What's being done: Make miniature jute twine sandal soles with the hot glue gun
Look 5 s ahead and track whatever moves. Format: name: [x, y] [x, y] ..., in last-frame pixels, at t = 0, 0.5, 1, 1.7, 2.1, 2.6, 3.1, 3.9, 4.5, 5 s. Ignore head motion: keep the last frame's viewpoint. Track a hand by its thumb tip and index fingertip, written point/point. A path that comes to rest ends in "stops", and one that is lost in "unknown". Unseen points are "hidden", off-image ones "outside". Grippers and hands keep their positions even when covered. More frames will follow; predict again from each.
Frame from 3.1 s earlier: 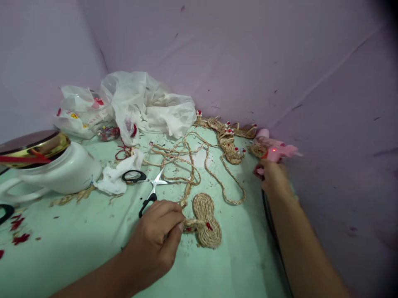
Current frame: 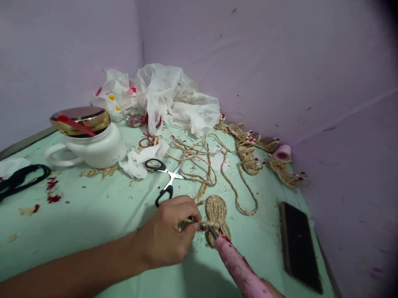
pink hot glue gun: hidden [235, 269] [298, 246] [250, 177] [251, 183] stops
coiled jute sandal sole: [199, 224] [199, 224] [199, 223] [201, 221] [201, 220] [199, 225] [203, 215] [217, 227] [210, 215] [217, 230]
left hand: [195, 223]/[200, 228] [193, 225]/[201, 229] [196, 222]/[201, 226] [195, 220]/[200, 224] [196, 219]/[201, 223] [196, 223]/[200, 230] [201, 218]/[200, 203] [215, 252]/[217, 225] [208, 246]/[204, 239] [208, 251]/[197, 249]

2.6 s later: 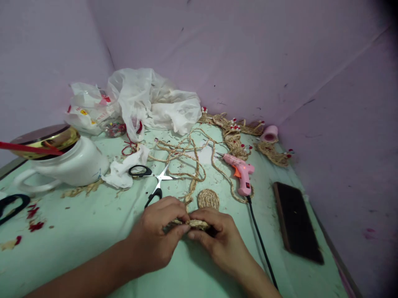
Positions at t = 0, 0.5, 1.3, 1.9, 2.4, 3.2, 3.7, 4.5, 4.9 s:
coiled jute sandal sole: [188, 223] [190, 213] [203, 221] [194, 207] [203, 219] [202, 218] [202, 218] [175, 202] [171, 204]
left hand: [184, 222]/[188, 228] [187, 216]/[187, 201] [200, 248]/[204, 220] [194, 244]/[192, 237] [197, 248]/[188, 248] [196, 245]/[188, 246] [192, 238]/[185, 236] [187, 225]/[178, 215] [187, 223]/[178, 216]
right hand: [187, 232]/[184, 222] [198, 220]/[199, 220] [207, 232]/[202, 233] [203, 227]/[205, 208] [215, 218]/[213, 220] [228, 202]/[212, 192] [225, 211]/[218, 204] [198, 232]/[187, 209] [196, 237]/[184, 215]

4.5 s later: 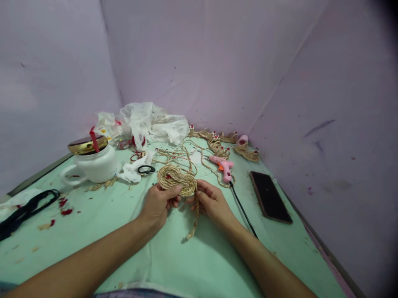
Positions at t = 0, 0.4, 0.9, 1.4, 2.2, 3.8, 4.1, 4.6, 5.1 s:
coiled jute sandal sole: [177, 180] [174, 183] [171, 180] [171, 178] [183, 186] [195, 137] stops
coiled jute sandal sole with red spot: [198, 204] [198, 204] [198, 204] [198, 204] [198, 204] [198, 204] [198, 208] [206, 209] [211, 198]
left hand: [186, 186]/[179, 186] [186, 188]/[179, 188] [183, 184]/[177, 186] [182, 180]/[175, 181] [193, 193]/[188, 195] unknown
right hand: [194, 195]/[185, 181] [193, 199]/[184, 185] [197, 194]/[195, 191] [193, 191]/[194, 190] [190, 193]/[194, 199] [218, 178]/[217, 173] [207, 199]/[212, 191] [208, 195]/[212, 199] [211, 183]/[214, 190]

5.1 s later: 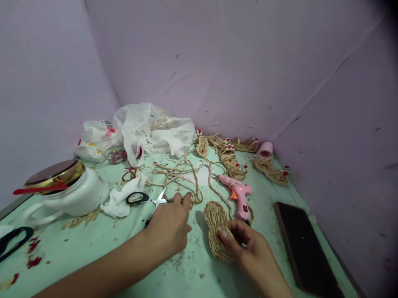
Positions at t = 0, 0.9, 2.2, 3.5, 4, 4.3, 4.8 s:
pink hot glue gun: [239, 191] [239, 191] [238, 190] [256, 186] stops
coiled jute sandal sole with red spot: [220, 231] [207, 246] [210, 242] stops
left hand: [184, 223]/[189, 197] [154, 191]/[159, 185] [154, 193]/[155, 180] [147, 143]/[130, 126] [177, 197]/[184, 192] [138, 170]/[140, 170] [149, 160]/[152, 157]
right hand: [220, 230]/[224, 239] [213, 242]/[211, 245] [244, 205]/[249, 207] [256, 200]/[253, 202] stops

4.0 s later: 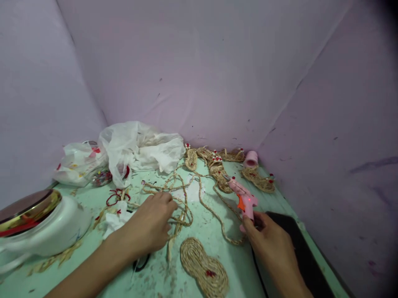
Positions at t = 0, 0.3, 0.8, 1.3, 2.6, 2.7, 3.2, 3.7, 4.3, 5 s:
pink hot glue gun: [246, 199] [243, 200] [243, 201] [248, 201] [243, 187] [245, 186] [249, 182] [243, 182] [250, 201] [261, 211]
long loose jute twine: [174, 197] [174, 197] [174, 197] [174, 197] [156, 174] [161, 176] [165, 184] [168, 187] [163, 190] [163, 190]
miniature jute sandal with red and white beads: [221, 178] [221, 178] [221, 178] [221, 178] [221, 178] [221, 178] [221, 178] [221, 178] [226, 191] [236, 169]
left hand: [166, 219]/[174, 213] [124, 193]/[127, 192] [135, 183]/[138, 178] [130, 174]/[136, 170] [127, 172]/[125, 172] [132, 175]/[129, 174] [149, 184]/[144, 185] [148, 190]/[147, 190] [228, 199]/[223, 192] [232, 172]/[235, 170]
right hand: [245, 216]/[245, 217] [242, 216]/[244, 217] [244, 216]/[246, 218] [250, 215]/[252, 219] [245, 203]/[245, 206] [243, 198]/[242, 201] [247, 192]/[244, 195] [242, 191]/[242, 196] [254, 210]/[250, 217] [266, 222]/[259, 227]

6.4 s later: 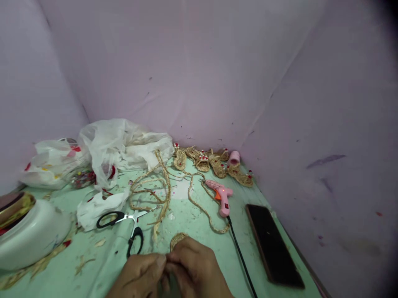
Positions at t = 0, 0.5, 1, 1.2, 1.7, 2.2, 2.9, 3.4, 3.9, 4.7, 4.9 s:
long loose jute twine: [152, 190] [152, 190] [152, 190] [152, 190] [152, 190] [149, 186] [157, 193] [162, 198] [172, 197] [166, 195] [166, 196]
black-handled scissors: [135, 218] [135, 218] [135, 218] [135, 218] [135, 218] [135, 218] [135, 218] [135, 218] [133, 218] [93, 248] [93, 248]
left hand: [166, 251]/[166, 289] [166, 262]/[177, 260] [135, 233]/[128, 233] [113, 202]/[116, 198] [134, 231]/[128, 232] [127, 231]/[126, 235] [162, 219]/[167, 225] [96, 189]/[100, 196] [133, 232]/[129, 218] [112, 185]/[106, 182] [115, 181]/[113, 177]
right hand: [169, 260]/[163, 269] [189, 249]/[183, 256] [189, 248]/[186, 258] [196, 235]/[192, 234] [166, 221]/[168, 221] [152, 206]/[150, 208] [156, 227]/[142, 215] [186, 193]/[181, 191] [200, 186]/[199, 183] [188, 195]/[185, 190] [184, 197]/[181, 192]

